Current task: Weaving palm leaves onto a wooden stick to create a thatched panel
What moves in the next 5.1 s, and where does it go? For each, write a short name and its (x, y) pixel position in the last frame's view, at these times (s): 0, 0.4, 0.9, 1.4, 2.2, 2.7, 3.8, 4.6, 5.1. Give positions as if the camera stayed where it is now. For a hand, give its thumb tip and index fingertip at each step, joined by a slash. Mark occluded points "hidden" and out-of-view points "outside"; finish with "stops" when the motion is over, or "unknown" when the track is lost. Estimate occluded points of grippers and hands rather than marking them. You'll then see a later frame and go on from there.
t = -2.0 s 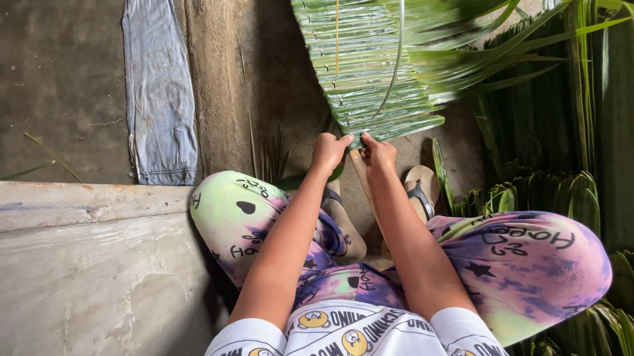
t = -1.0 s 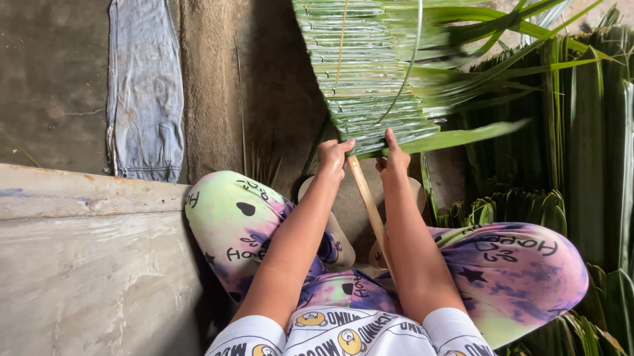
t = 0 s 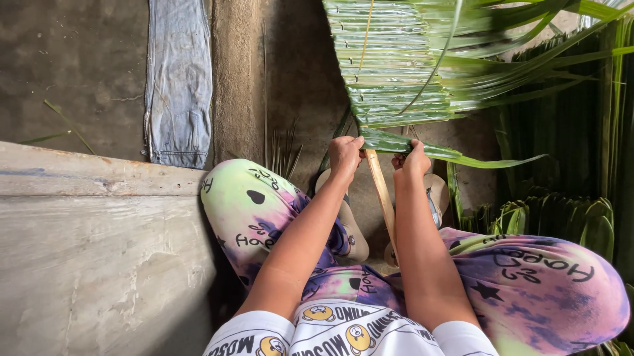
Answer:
folded green palm leaf: (428, 151) (428, 150) (430, 149) (425, 152) (428, 133) (433, 128) (429, 125) (437, 119) (433, 125)
thin curved stitching strip: (458, 12) (458, 12) (458, 12) (458, 12) (458, 12) (458, 12) outside outside (432, 20)
left hand: (359, 140)/(361, 145) (363, 133)/(355, 137) (371, 120)/(368, 112) (354, 140)/(358, 146) (352, 129)/(355, 136) (365, 126)/(359, 130) (354, 91)/(348, 86) (376, 34)/(373, 36) (366, 116)/(366, 113)
right hand: (414, 141)/(413, 150) (413, 141)/(413, 150) (413, 138)/(410, 148) (410, 139)/(408, 150) (410, 121)/(405, 133) (406, 123)/(409, 135) (380, 121)/(382, 132) stops

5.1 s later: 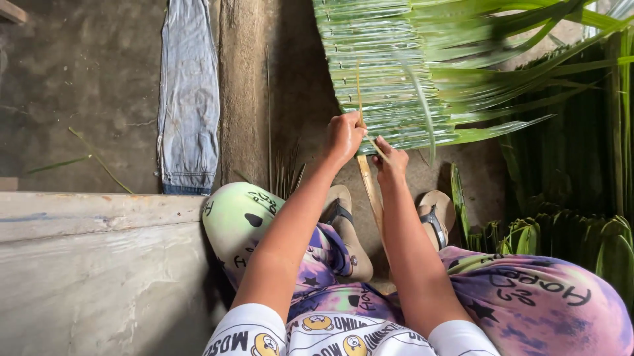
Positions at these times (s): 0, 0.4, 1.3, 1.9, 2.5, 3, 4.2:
woven palm leaf panel on wooden stick: (382, 75) (382, 80) (382, 76) (387, 67) (408, 56) (408, 51) (411, 80)
folded green palm leaf: (431, 139) (430, 141) (433, 142) (451, 157) stops
thin curved stitching strip: (398, 54) (411, 28) (402, 45) (515, 66) stops
left hand: (365, 131)/(364, 129) (364, 129)/(363, 130) (366, 140)/(362, 142) (345, 132)/(347, 139) (387, 130)/(378, 127) (383, 135)/(372, 135) (346, 142)/(349, 141)
right hand: (376, 135)/(383, 146) (376, 136)/(383, 149) (377, 139)/(384, 150) (437, 140)/(438, 153) (405, 238)/(408, 225) outside outside

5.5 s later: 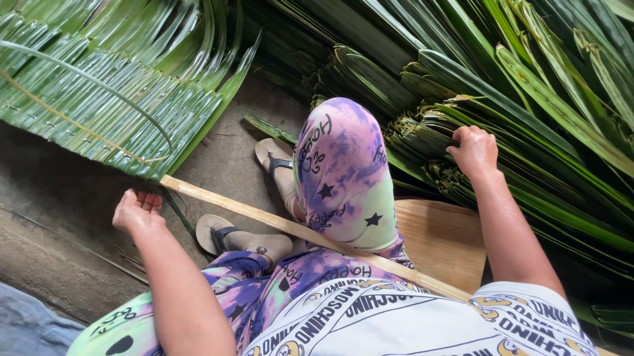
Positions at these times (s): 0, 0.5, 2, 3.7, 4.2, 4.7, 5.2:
long green palm leaf: hidden (537, 159) (523, 173) outside (130, 213) (144, 190) (120, 219)
left hand: (132, 193)/(132, 190) (130, 192)/(131, 190) (131, 190)/(133, 190) outside (142, 172)/(136, 177) (133, 183)/(134, 187) (131, 179)/(133, 183)
right hand: (447, 150)/(455, 140) (474, 118)/(473, 110) (446, 149)/(453, 145) outside (213, 67)/(216, 69) (174, 158)/(181, 158) (157, 181)/(162, 179)

